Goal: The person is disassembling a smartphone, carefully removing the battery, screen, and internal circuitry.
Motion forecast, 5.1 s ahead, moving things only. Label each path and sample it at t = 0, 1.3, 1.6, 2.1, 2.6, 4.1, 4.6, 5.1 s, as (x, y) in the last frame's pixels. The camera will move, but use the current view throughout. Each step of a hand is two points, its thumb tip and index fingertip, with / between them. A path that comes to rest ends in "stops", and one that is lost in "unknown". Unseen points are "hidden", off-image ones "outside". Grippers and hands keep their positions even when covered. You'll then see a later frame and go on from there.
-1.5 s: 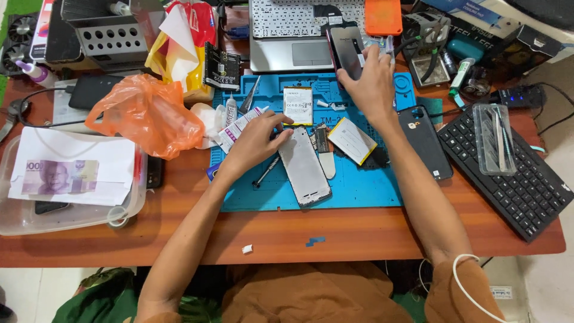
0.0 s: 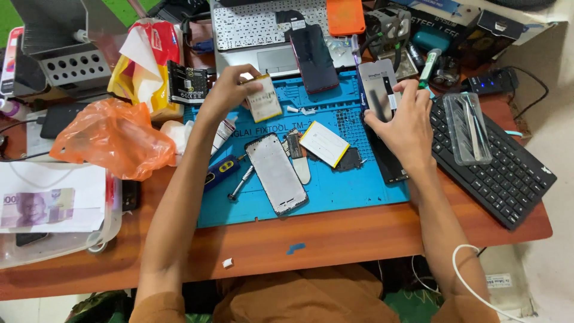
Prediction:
white battery with printed label: (263, 99) (234, 72) (223, 68) stops
silver-backed phone screen: (378, 92) (323, 109) (309, 112) (272, 102) (260, 88) (262, 94) stops
white and pink glue tube: (222, 135) (222, 135) (222, 135) (222, 135) (230, 127) (268, 147) (274, 149) (276, 152)
left hand: (264, 88)/(262, 80) (222, 67)/(223, 66) (224, 110)/(222, 93) (214, 74)/(215, 57) (233, 131)/(228, 116) (275, 153)/(287, 132) (280, 158)/(284, 132) (278, 160)/(279, 134)
right hand: (369, 116)/(397, 92) (320, 134)/(338, 109) (307, 137)/(325, 108) (275, 126)/(286, 93) (267, 112)/(270, 85) (292, 145)/(290, 147) (294, 140)/(294, 137) (300, 135)/(301, 140)

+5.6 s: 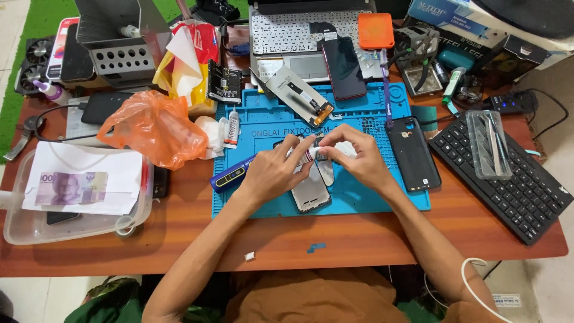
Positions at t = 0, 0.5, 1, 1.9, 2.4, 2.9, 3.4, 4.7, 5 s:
white and pink glue tube: (309, 155) (300, 154) (282, 136) (274, 132) (251, 123) (250, 129) stops
small silver screwdriver: (265, 180) (265, 180) (265, 180) (265, 180) (265, 180) (265, 180) (265, 180) (263, 150) (278, 152)
phone frame with white interior: (309, 181) (309, 181) (309, 181) (309, 181) (309, 181) (309, 181) (291, 168) (300, 179) (295, 180)
blue and yellow rotary tool: (232, 175) (232, 175) (232, 175) (232, 175) (232, 175) (247, 162) (234, 185) stops
left hand: (310, 160)/(316, 137) (304, 158)/(314, 136) (294, 141)/(311, 142) (289, 142)/(309, 136) (255, 133)/(283, 116) (266, 166)/(256, 150) (259, 169)/(251, 153) (262, 139)/(266, 129) (280, 141)/(282, 133)
right hand: (319, 150)/(320, 145) (321, 146)/(320, 147) (314, 154)/(315, 159) (320, 153)/(321, 155) (324, 141)/(329, 155) (305, 160)/(314, 157) (309, 164)/(306, 148) (319, 169)/(309, 162) (318, 154)/(317, 144)

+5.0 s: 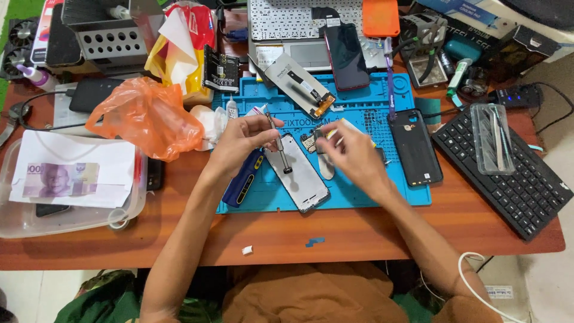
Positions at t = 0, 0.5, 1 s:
red-edged black smartphone: (346, 57) (341, 52) (320, 45)
left hand: (280, 133)/(282, 124) (275, 128)/(278, 129) (241, 105)/(251, 102)
right hand: (319, 148)/(318, 137) (326, 70)/(348, 51) (314, 62)/(338, 45)

